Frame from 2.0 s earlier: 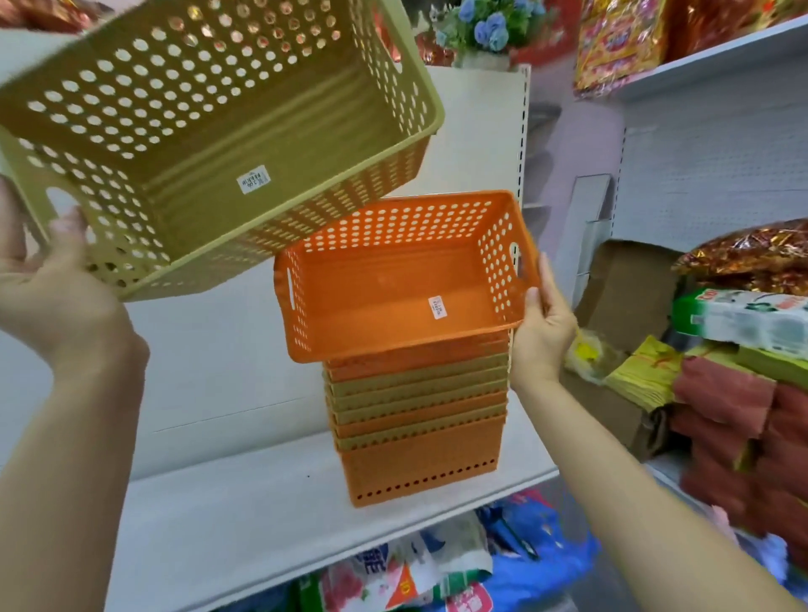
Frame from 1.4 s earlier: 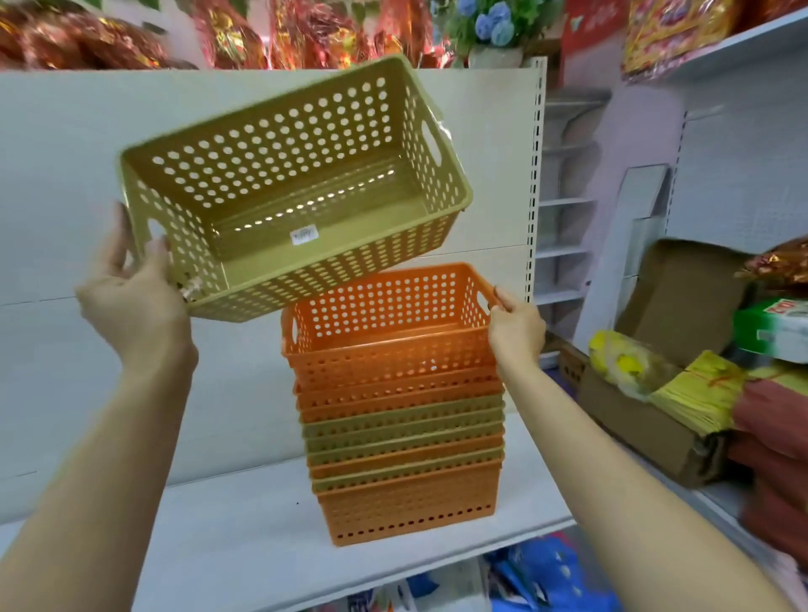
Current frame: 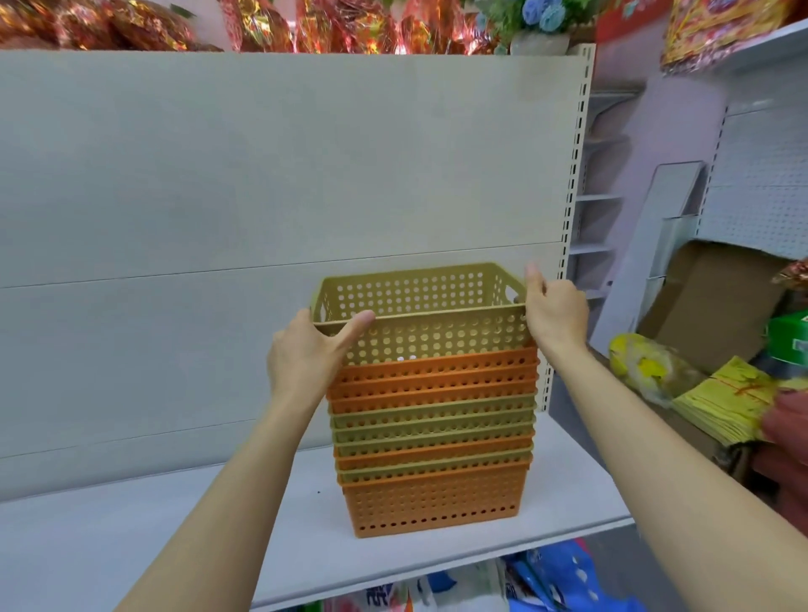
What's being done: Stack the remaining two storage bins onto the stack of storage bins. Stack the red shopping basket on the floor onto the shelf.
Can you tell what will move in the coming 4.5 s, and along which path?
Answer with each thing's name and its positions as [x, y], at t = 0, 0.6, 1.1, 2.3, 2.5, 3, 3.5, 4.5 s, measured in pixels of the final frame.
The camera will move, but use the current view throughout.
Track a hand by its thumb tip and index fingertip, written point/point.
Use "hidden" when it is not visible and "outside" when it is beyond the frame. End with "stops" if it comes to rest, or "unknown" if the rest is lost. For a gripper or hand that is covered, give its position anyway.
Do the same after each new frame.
olive green perforated storage bin: [424, 318] [430, 336] stops
left hand: [368, 308]/[330, 326] [374, 337]/[325, 332] [329, 428]/[276, 381] unknown
right hand: [536, 263]/[535, 313] [526, 310]/[523, 312] [477, 404]/[489, 376] unknown

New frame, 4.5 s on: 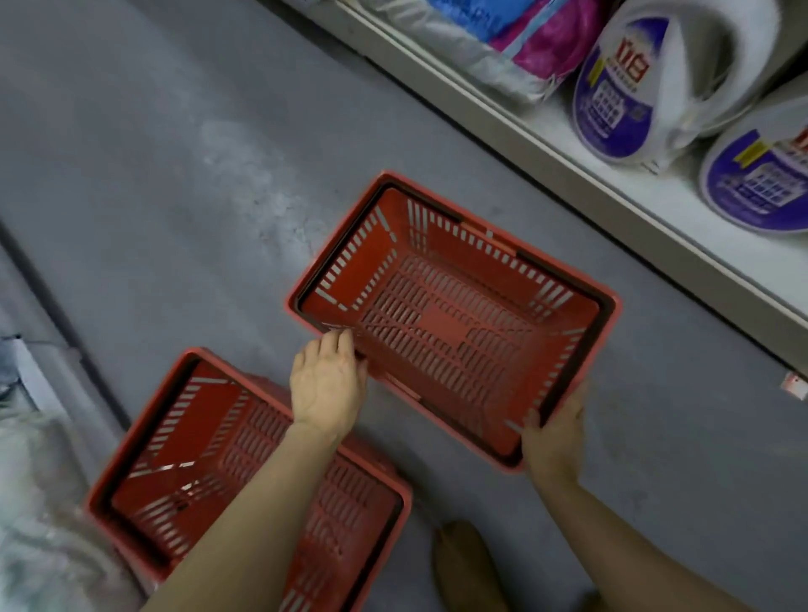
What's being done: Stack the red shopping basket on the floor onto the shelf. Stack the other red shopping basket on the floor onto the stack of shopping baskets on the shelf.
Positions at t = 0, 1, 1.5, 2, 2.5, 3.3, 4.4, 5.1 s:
red shopping basket: [452, 322] outside hidden hidden hidden hidden hidden hidden
left hand: [359, 374]/[345, 348] [508, 429]/[493, 267] unknown

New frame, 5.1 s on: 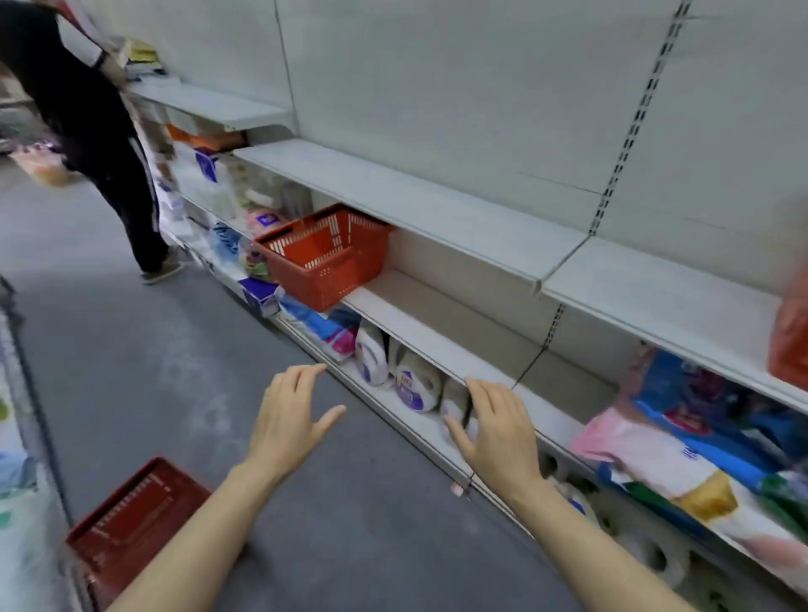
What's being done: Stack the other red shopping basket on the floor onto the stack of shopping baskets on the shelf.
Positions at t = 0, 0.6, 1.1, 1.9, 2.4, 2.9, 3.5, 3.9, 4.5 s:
red shopping basket: [141, 524] [141, 524] [141, 524] [171, 529] [201, 499] [223, 429] [284, 357] [385, 307] [677, 49]
left hand: [340, 414]/[322, 375] [175, 458]/[155, 430] [94, 504]/[83, 480] [114, 549]/[109, 531] [133, 517]/[125, 498] [151, 438]/[146, 415] [200, 341]/[196, 308] [283, 275]/[275, 230] [434, 51]/[412, 25]
right hand: [449, 413]/[469, 383] [276, 415]/[291, 395] [187, 482]/[209, 476] [221, 563]/[232, 570] [269, 485]/[283, 471] [296, 434]/[312, 413] [382, 393]/[406, 361] [536, 377]/[577, 332] outside

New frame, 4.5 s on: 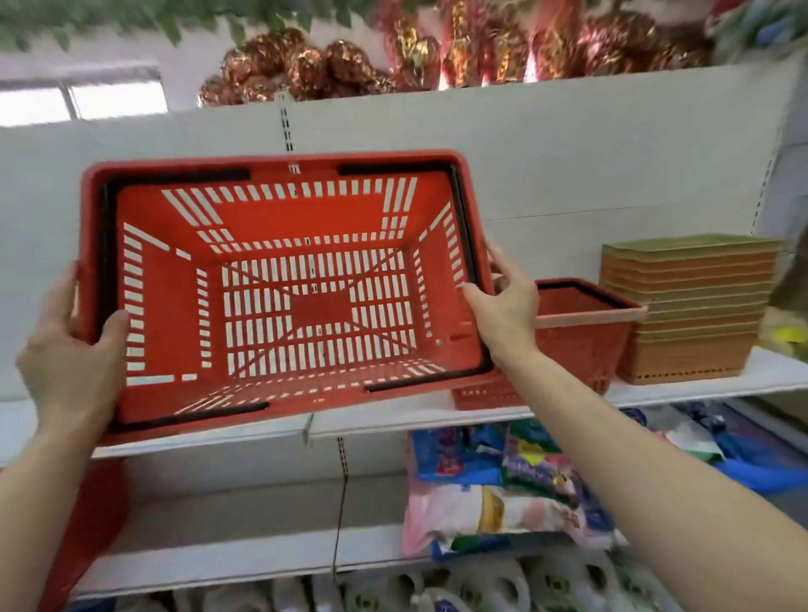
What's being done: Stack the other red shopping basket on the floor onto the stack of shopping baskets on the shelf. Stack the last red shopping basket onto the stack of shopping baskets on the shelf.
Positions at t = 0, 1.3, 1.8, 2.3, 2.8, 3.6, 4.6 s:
red shopping basket: [290, 290] [483, 304] [492, 332] [489, 328] [488, 306] stops
red shopping basket: [86, 524] [86, 524] [86, 524] [86, 524] [86, 524] [86, 524] [9, 556]
left hand: [117, 315]/[84, 298] [426, 276]/[428, 273] [468, 311]/[440, 295] [473, 332]/[451, 313] [412, 364]/[391, 338] [87, 599]/[68, 560] [5, 566]/outside
right hand: [465, 282]/[481, 236] [611, 259]/[617, 246] [617, 294]/[620, 281] [615, 299]/[620, 283] [551, 328]/[557, 299] [229, 517]/[236, 487] [69, 566]/[79, 548]

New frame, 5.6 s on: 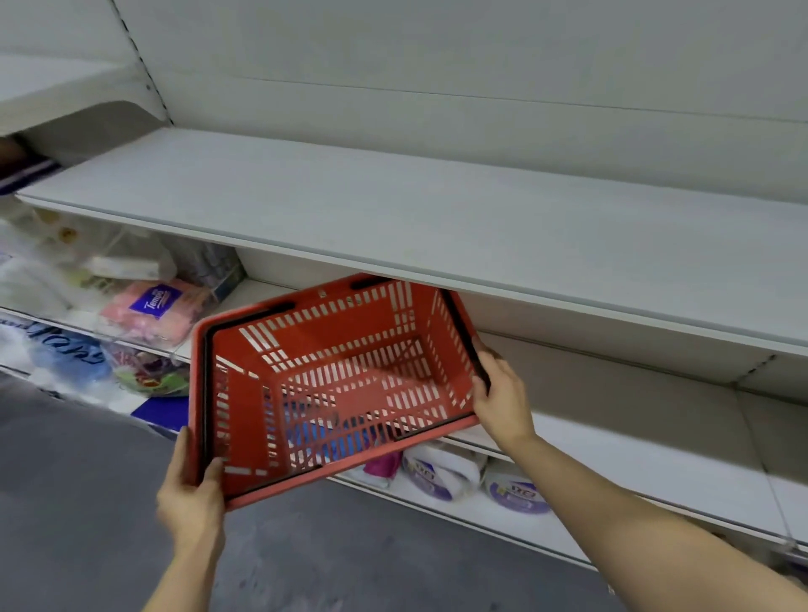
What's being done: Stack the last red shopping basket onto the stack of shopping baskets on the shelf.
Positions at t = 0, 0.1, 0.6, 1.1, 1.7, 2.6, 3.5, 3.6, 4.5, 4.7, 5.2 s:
red shopping basket: [338, 385] [340, 388] [353, 468] outside hidden hidden hidden hidden hidden hidden hidden
left hand: [224, 459]/[188, 428] [218, 463]/[182, 437] outside/[68, 611] unknown
right hand: [478, 378]/[470, 343] [486, 383]/[477, 345] [569, 467]/[563, 405] outside unknown

